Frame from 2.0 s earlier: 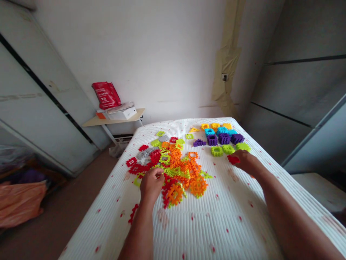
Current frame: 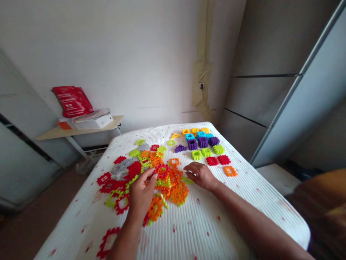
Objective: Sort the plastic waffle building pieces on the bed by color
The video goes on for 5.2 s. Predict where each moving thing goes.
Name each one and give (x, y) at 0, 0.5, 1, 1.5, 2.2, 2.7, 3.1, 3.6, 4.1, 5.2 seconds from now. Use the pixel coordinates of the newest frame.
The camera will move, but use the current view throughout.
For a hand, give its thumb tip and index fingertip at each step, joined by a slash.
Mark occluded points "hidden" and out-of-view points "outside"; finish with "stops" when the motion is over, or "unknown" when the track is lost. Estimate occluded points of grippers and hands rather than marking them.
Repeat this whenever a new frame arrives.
red open-frame waffle piece: (161, 172) (173, 178) (188, 172) (202, 166) stops
red window waffle piece: hidden hidden hidden hidden hidden hidden hidden (163, 181) (176, 190) (213, 159)
left hand: (155, 175)/(155, 169) (167, 180)/(166, 177) (168, 180)/(163, 172) (160, 179)/(157, 173) (153, 179)/(153, 174) unknown
right hand: (188, 173)/(184, 171) (183, 186)/(177, 172) (189, 179)/(185, 170) (201, 169)/(202, 166) (202, 169)/(202, 168) (197, 167)/(199, 166) (192, 170)/(194, 173) (181, 188)/(177, 172) (179, 198)/(170, 182) (213, 163)/(212, 158)

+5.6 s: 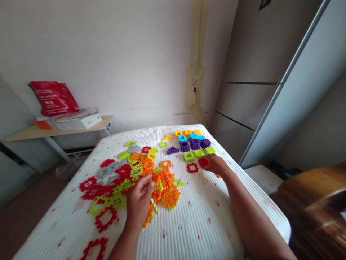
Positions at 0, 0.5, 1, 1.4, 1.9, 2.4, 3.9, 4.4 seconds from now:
red solid waffle piece: (107, 163) (107, 163) (107, 163) (107, 163) (107, 163) (109, 159) (219, 157) (216, 159)
left hand: (154, 182)/(151, 177) (154, 183)/(152, 178) (131, 180)/(133, 174) (84, 179)/(90, 176) (107, 165)/(100, 164) (106, 159)/(104, 160) (137, 196)/(141, 190) (137, 195)/(141, 190)
right hand: (205, 166)/(202, 160) (205, 166)/(202, 160) (206, 164)/(203, 158) (194, 163)/(194, 163) (186, 170)/(187, 173) (182, 173)/(185, 178) (225, 161)/(218, 154) (222, 163)/(215, 156)

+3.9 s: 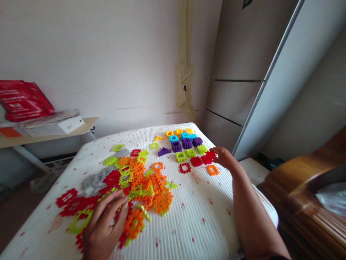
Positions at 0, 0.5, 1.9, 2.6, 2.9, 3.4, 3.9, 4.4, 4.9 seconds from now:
red window waffle piece: (135, 152) (135, 152) (135, 152) (138, 152) (136, 152) (134, 150) (151, 172) (153, 188) (174, 167)
left hand: (124, 206)/(128, 200) (125, 205)/(129, 199) (103, 181)/(106, 177) (138, 153)/(134, 151) (135, 156)/(132, 152) (131, 153)/(132, 154) (145, 175)/(143, 180) (149, 192)/(148, 195) (141, 195)/(141, 193)
right hand: (217, 159)/(209, 152) (214, 161)/(206, 155) (174, 174)/(176, 179) (170, 181)/(172, 186) (170, 181)/(173, 186) (169, 181)/(172, 186) (163, 182)/(160, 166) (155, 198)/(151, 179) (175, 174)/(169, 161)

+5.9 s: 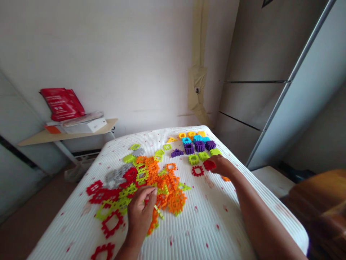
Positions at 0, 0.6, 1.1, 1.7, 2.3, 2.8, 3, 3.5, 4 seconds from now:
green window waffle piece: (167, 147) (167, 147) (167, 146) (157, 148) (146, 151) (147, 177) (159, 192) (186, 167) (203, 154)
left hand: (155, 192)/(156, 191) (158, 157)/(163, 155) (167, 153)/(172, 150) (152, 160)/(155, 158) (141, 152)/(144, 148) (142, 175)/(140, 170) (153, 190)/(146, 179) (153, 192)/(146, 181) (151, 192)/(147, 184)
right hand: (212, 169)/(207, 163) (193, 175)/(190, 173) (185, 186)/(186, 190) (177, 195)/(179, 197) (176, 194)/(179, 197) (176, 193)/(178, 196) (170, 202)/(167, 182) (190, 173)/(181, 162) (207, 159)/(201, 150)

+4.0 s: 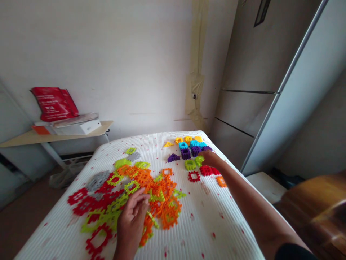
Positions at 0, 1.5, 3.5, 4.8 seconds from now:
green window waffle piece: (130, 151) (130, 151) hidden (144, 155)
left hand: (147, 199)/(143, 190) (125, 155)/(129, 150) unknown
right hand: (204, 164)/(198, 156) (178, 191)/(181, 197) stops

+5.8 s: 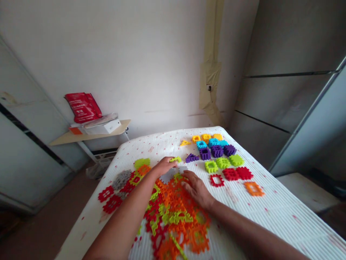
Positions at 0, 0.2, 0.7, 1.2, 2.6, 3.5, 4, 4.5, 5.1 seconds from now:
green window waffle piece: (175, 160) (173, 161) (169, 181) (169, 209) (222, 161) stops
left hand: (177, 163)/(178, 167) (175, 163)/(175, 169) (168, 186)/(169, 177) (175, 206)/(171, 209) (169, 206)/(167, 204) (170, 206)/(168, 205) (168, 205)/(168, 207) (142, 159)/(138, 155) (153, 162)/(152, 159)
right hand: (183, 183)/(181, 176) (180, 190)/(177, 183) (179, 216)/(173, 210) (178, 217)/(171, 198) (224, 165)/(221, 155) (225, 166)/(219, 156) (226, 165)/(219, 157) (205, 197)/(205, 200) (200, 204)/(205, 210)

